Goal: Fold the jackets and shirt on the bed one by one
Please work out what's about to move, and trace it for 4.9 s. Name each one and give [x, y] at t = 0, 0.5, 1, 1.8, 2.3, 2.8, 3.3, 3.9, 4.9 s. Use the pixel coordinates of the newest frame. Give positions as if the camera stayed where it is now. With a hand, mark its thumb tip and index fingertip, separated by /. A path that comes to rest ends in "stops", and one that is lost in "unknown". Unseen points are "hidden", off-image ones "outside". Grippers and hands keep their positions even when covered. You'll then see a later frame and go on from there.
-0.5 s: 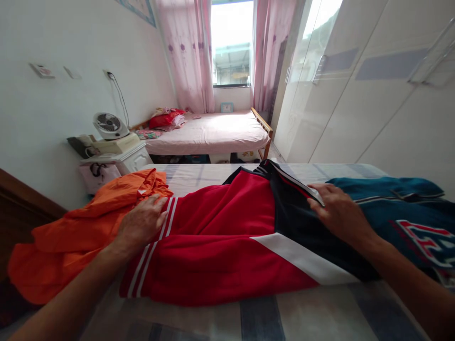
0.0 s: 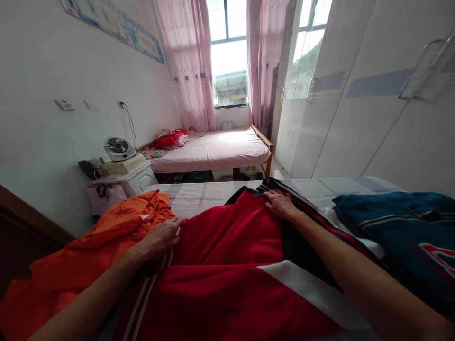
red, navy and white track jacket: [242, 260] [244, 259] [245, 254] [254, 254] [254, 257] [253, 272] [254, 270] [259, 272] [257, 256]
left hand: [176, 233]/[185, 228] [172, 220]/[172, 226] [182, 211]/[187, 207] [173, 270]/[176, 244] [144, 296]/[147, 279] [137, 305]/[142, 275] [176, 249]/[167, 236] [147, 237]/[151, 231] [274, 200]/[279, 191]
right hand: [267, 201]/[263, 195] [279, 192]/[277, 192] [266, 196]/[263, 188] [366, 270]/[373, 253] [395, 281]/[387, 274] [395, 281]/[385, 257] [315, 294]/[302, 272] [318, 294]/[304, 274] [307, 311]/[296, 302]

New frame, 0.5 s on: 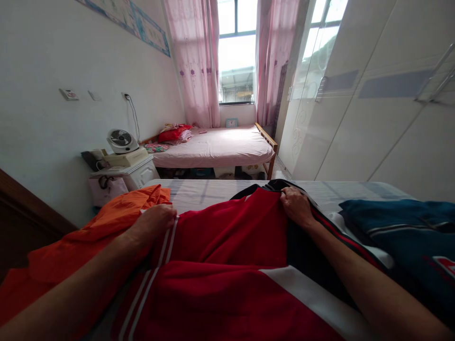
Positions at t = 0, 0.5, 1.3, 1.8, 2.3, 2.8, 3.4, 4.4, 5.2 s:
red, navy and white track jacket: [245, 260] [246, 256] [256, 256] [257, 260] [255, 276] [256, 272] [260, 275] [259, 258] [285, 255]
left hand: [173, 216]/[172, 222] [183, 207]/[189, 203] [173, 268]/[176, 241] [142, 294]/[146, 276] [134, 302]/[140, 271] [176, 246]/[167, 232] [147, 232]/[152, 226] [278, 202]/[284, 192] [252, 200]/[269, 184]
right hand: [284, 193]/[281, 193] [271, 197]/[268, 189] [375, 280]/[381, 262] [408, 295]/[397, 287] [407, 295]/[396, 269] [318, 302]/[306, 278] [322, 302]/[307, 280] [310, 320]/[299, 309] [314, 319]/[300, 308]

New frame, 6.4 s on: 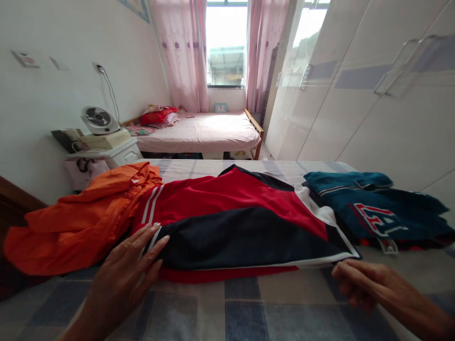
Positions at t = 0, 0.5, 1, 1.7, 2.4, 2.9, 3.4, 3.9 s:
red, navy and white track jacket: [238, 223] [235, 226] [225, 221] [238, 230] [238, 231] [231, 235] [230, 236] [229, 231]
left hand: [156, 260]/[170, 238] [163, 195]/[166, 187] [164, 178]/[164, 184] [152, 206]/[154, 207] [161, 203]/[162, 200] [157, 202]/[160, 201] [159, 198]/[161, 195] [148, 195]/[152, 190]
right hand: [332, 263]/[334, 280] [288, 190]/[284, 190] [260, 171]/[261, 172] [299, 196]/[293, 194] [240, 186]/[239, 187] [312, 245]/[303, 256] [289, 196]/[295, 193] [303, 182]/[300, 184]

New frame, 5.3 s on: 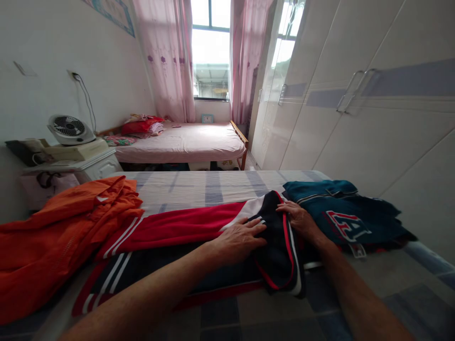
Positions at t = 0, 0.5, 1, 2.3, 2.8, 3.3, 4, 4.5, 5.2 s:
red, navy and white track jacket: [206, 251] [214, 251] [209, 255] [215, 248] [214, 251] [147, 259] [160, 264] [213, 234] [220, 251]
left hand: [256, 247]/[267, 246] [195, 226]/[192, 225] [160, 219]/[160, 214] [226, 265]/[227, 240] [226, 264]/[226, 240] [159, 308]/[172, 290] [125, 290]/[129, 276] [177, 211]/[179, 210] [193, 228]/[190, 213]
right hand: [288, 216]/[275, 212] [281, 210]/[276, 211] [274, 200]/[271, 196] [279, 214]/[284, 218] [277, 207]/[276, 208] [82, 183]/[107, 189] [184, 224]/[194, 226] [247, 235]/[241, 232] [247, 211]/[247, 208]

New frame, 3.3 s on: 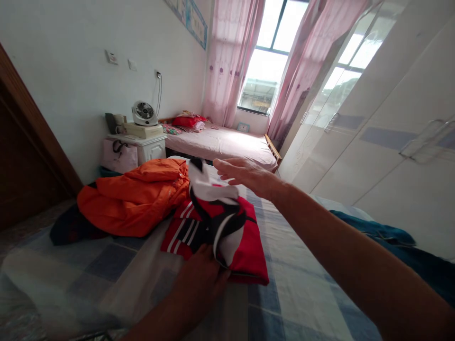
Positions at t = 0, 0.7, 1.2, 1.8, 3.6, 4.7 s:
red, navy and white track jacket: [220, 229] [213, 238] [264, 230] [259, 248] [403, 242] [347, 215]
left hand: [226, 269]/[231, 261] [203, 245]/[197, 238] [239, 201]/[234, 201] [242, 220]/[237, 207] [226, 223]/[229, 221] [236, 220]/[235, 213]
right hand: [218, 162]/[220, 169] [239, 214]/[242, 218] [305, 240]/[292, 237] [292, 222]/[290, 220] [437, 258]/[446, 260] unknown

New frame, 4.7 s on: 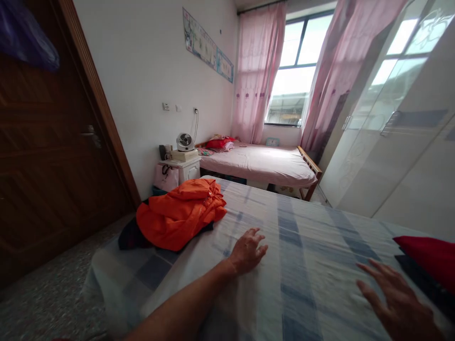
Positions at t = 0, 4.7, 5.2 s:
orange shirt: [181, 213] [262, 303] [258, 280]
left hand: [265, 245]/[264, 236] [225, 230]/[222, 235] unknown

